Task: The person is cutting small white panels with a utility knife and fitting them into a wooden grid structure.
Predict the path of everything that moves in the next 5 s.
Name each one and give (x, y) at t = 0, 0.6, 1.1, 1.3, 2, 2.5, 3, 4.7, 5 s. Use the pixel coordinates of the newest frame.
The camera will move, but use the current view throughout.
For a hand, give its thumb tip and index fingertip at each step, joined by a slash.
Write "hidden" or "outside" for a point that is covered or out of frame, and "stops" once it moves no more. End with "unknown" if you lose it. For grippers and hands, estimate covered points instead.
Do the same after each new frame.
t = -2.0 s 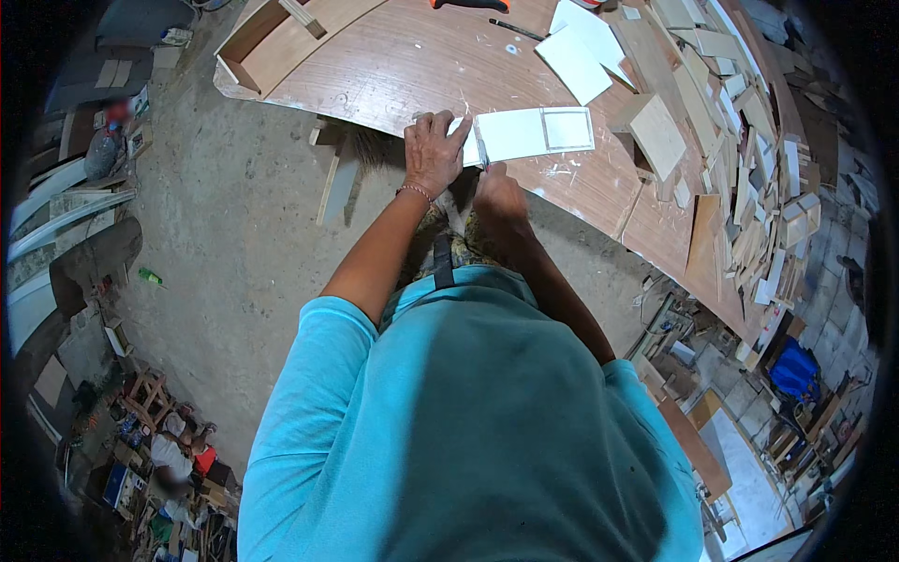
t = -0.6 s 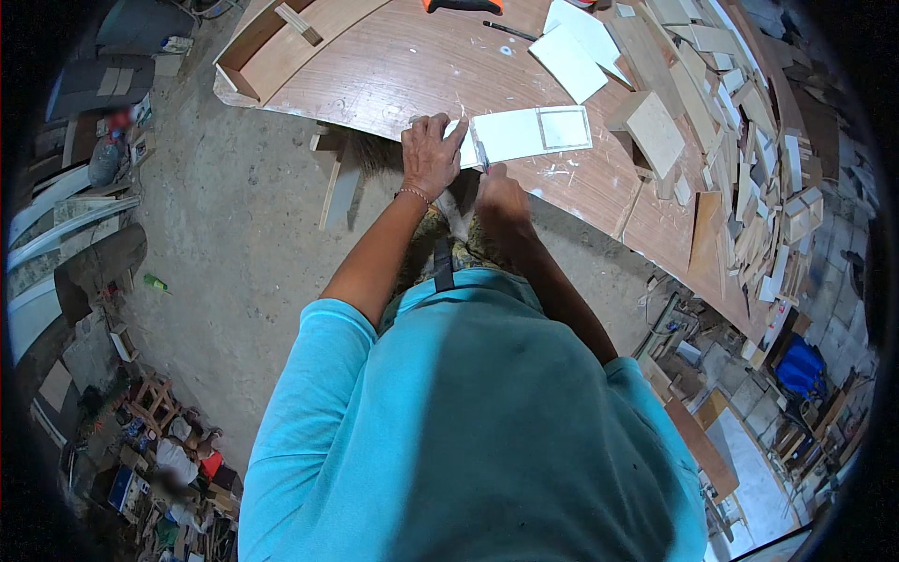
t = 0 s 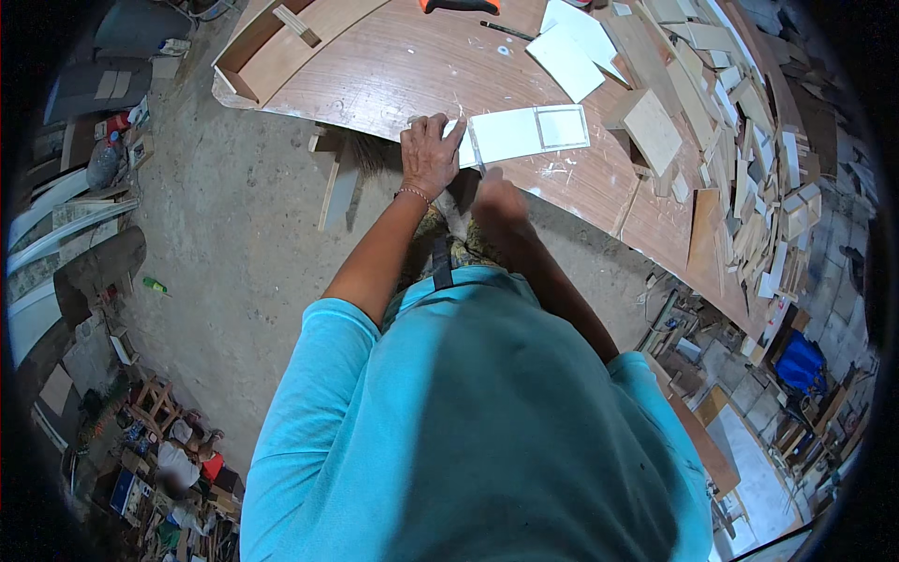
long white panel with marked rectangles: (513, 133) (511, 127) (510, 126) (509, 128) (510, 119) stops
red utility knife: (485, 173) (493, 176) (494, 191) (498, 185) (500, 192) (498, 190) (495, 178) (487, 179) (487, 178)
right hand: (481, 185)/(490, 185) (493, 188)/(501, 188) (489, 205)/(501, 207) (493, 196)/(507, 194) (496, 200)/(506, 184) (493, 195)/(503, 183) (486, 190)/(495, 179) (481, 183)/(491, 177) (481, 184)/(492, 177)

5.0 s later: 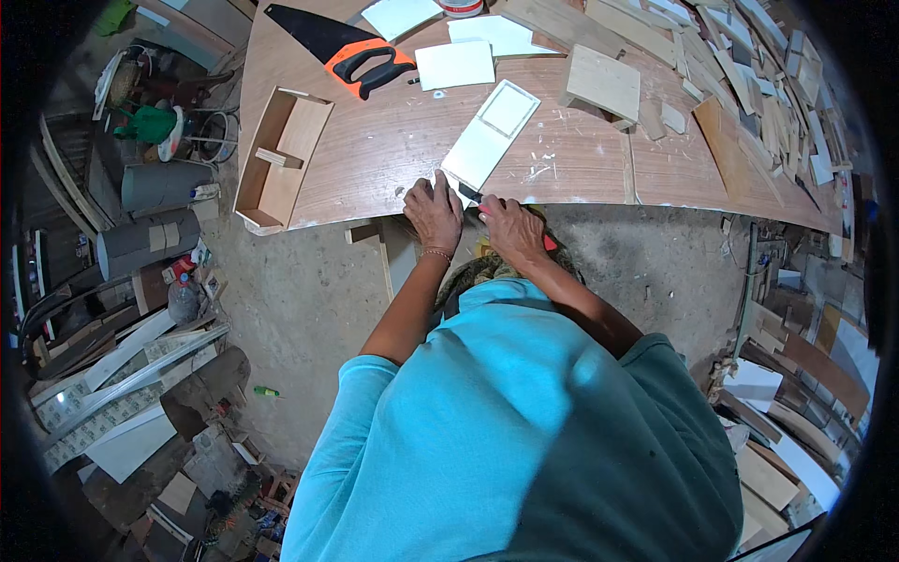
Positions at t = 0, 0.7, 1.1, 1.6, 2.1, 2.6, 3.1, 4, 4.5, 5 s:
long white panel with marked rectangles: (482, 143) (483, 143) (482, 144) (490, 148) (481, 156) (465, 155) (467, 151) (471, 150) (480, 152) (479, 163)
red utility knife: (487, 208) (483, 206) (489, 200) (488, 212) (521, 165) (524, 123) (524, 102) (542, 124) (499, 92) (484, 99)
left hand: (451, 194)/(439, 172) (451, 195)/(440, 171) (451, 194)/(440, 170) (450, 192)/(443, 168) (459, 208)/(422, 172) (434, 201)/(394, 166) (413, 182)/(403, 171) (438, 163)/(428, 163) (448, 145)/(438, 137) (445, 146)/(435, 134)
right hand: (484, 216)/(492, 205) (480, 211)/(487, 201) (482, 206)/(484, 195) (488, 210)/(498, 201) (520, 181)/(524, 157) (539, 145)/(515, 100) (537, 105)/(531, 98) (530, 141)/(540, 136) (484, 109)/(484, 109) (471, 120)/(474, 123)

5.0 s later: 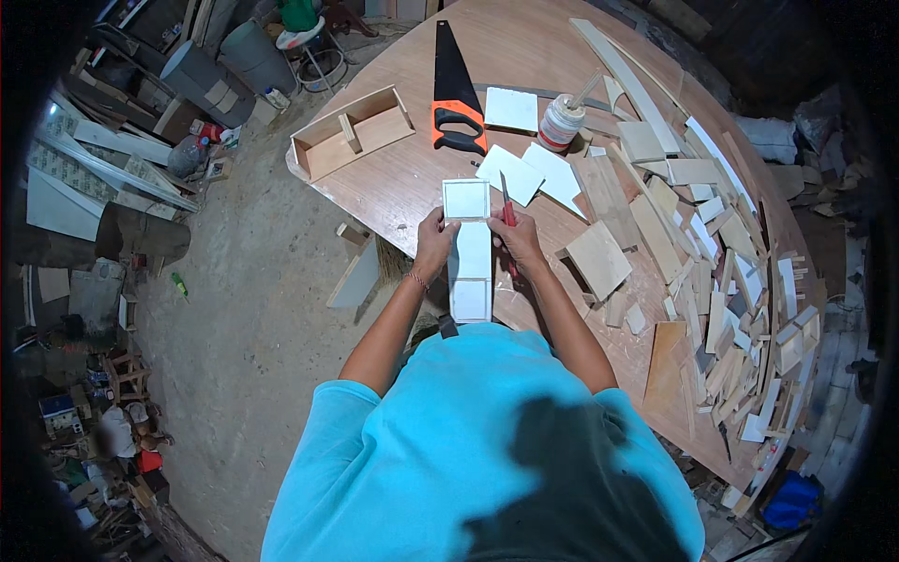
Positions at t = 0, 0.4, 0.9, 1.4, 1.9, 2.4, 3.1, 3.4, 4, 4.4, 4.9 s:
long white panel with marked rectangles: (469, 250) (431, 247) stops
red utility knife: (508, 212) (511, 268) (526, 271) (518, 266) (525, 263) (519, 274) (512, 277) stops
small white rectangular panel: (510, 174) (510, 174) (510, 174) (509, 176) (498, 190) (475, 244) (481, 246) (483, 248) (482, 249) (482, 248) hidden
left hand: (458, 223)/(459, 210) (455, 230)/(466, 205) (468, 230)/(475, 209) (527, 214)/(491, 155) (502, 231)/(494, 168) (461, 291)/(485, 228) (472, 293)/(490, 236) (474, 296)/(489, 238) (469, 295)/(486, 236) (467, 293)/(487, 235) unknown
right hand: (488, 219)/(489, 223) (503, 247)/(498, 259) (517, 259)/(521, 266) (510, 259)/(515, 265) (519, 253)/(520, 264) (515, 265)/(515, 275) (500, 276)/(506, 275) (499, 276)/(504, 274) stops

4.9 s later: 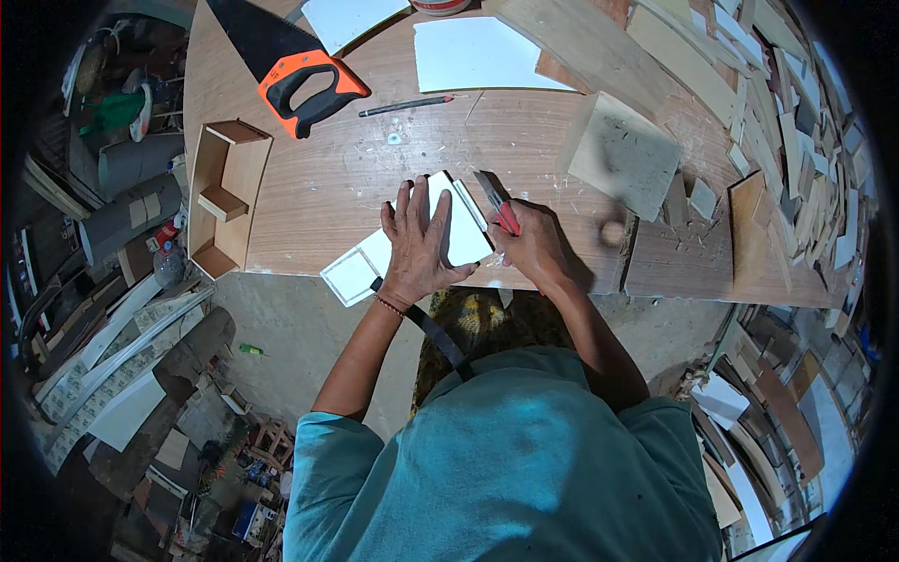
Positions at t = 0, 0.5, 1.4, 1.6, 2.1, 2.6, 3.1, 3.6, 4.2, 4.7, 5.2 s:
red utility knife: (508, 218) (507, 218) (500, 215) (499, 214) (497, 208) (497, 208) (483, 212) (489, 221) (477, 211) (491, 226) (469, 207)
right hand: (493, 226)/(494, 218) (493, 226)/(496, 220) (473, 234)/(499, 217) (470, 233)/(498, 217) (474, 230)/(500, 215) (489, 223)/(507, 218) (484, 226)/(495, 224) (486, 243)/(495, 239) (478, 228)/(488, 223) (486, 254)/(495, 250) (476, 220)/(483, 223)

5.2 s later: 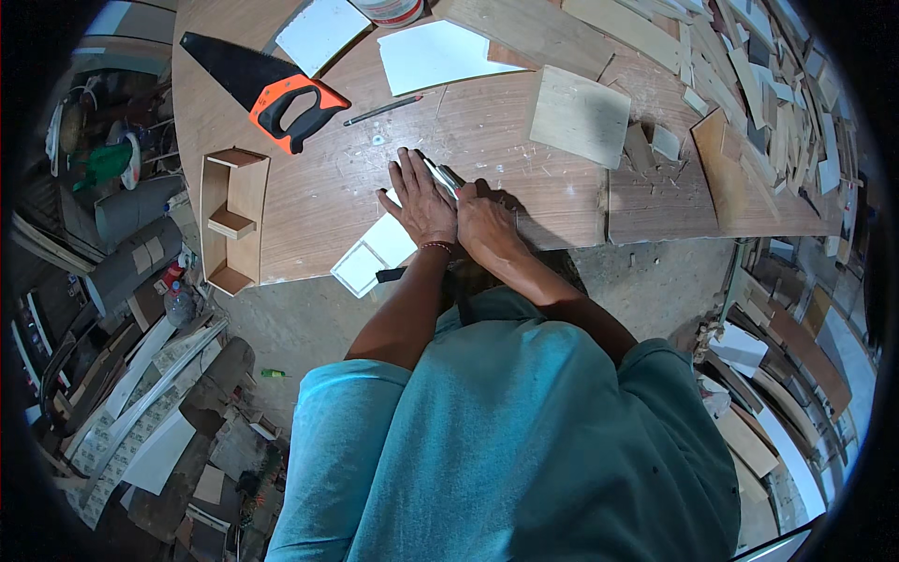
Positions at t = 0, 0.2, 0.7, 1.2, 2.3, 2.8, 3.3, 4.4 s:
red utility knife: (454, 190) (451, 190) (474, 208) (451, 186) (457, 193) (459, 191) (461, 193) (480, 215)
right hand: (461, 200)/(469, 201) (457, 200)/(466, 203) (477, 224)/(483, 218) (459, 203)/(466, 198) (464, 212)/(472, 210) (469, 211)/(477, 206) (469, 215)/(474, 211) (479, 235)/(487, 234)

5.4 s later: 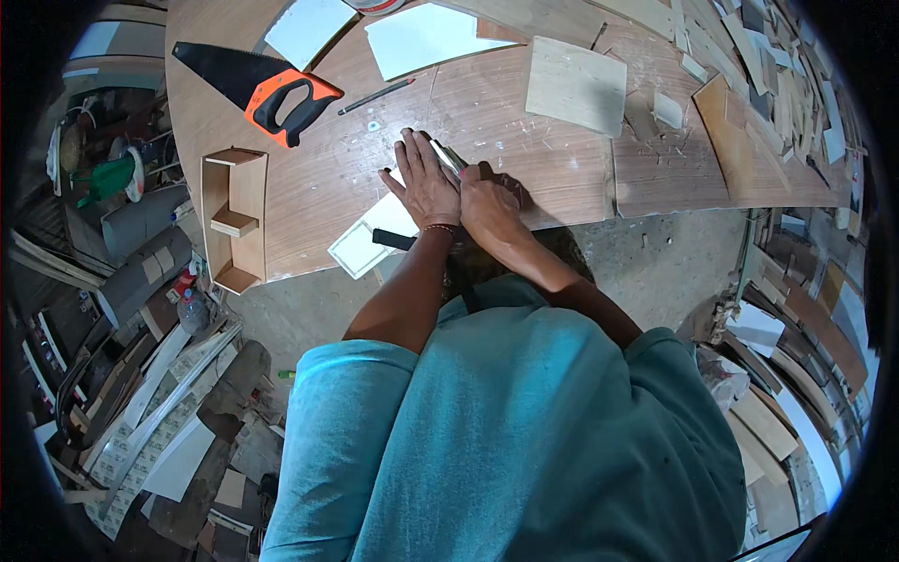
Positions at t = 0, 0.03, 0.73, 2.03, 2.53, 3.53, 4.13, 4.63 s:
red utility knife: (459, 173) (459, 173) (491, 212) (477, 192) (498, 216) (467, 185) (497, 215) (461, 179)
right hand: (468, 191)/(476, 186) (470, 192)/(477, 188) (495, 222)/(504, 220) (478, 213)/(484, 208) (496, 230)/(507, 231) (469, 210)/(477, 205) (499, 235)/(507, 232) (470, 188)/(478, 186)

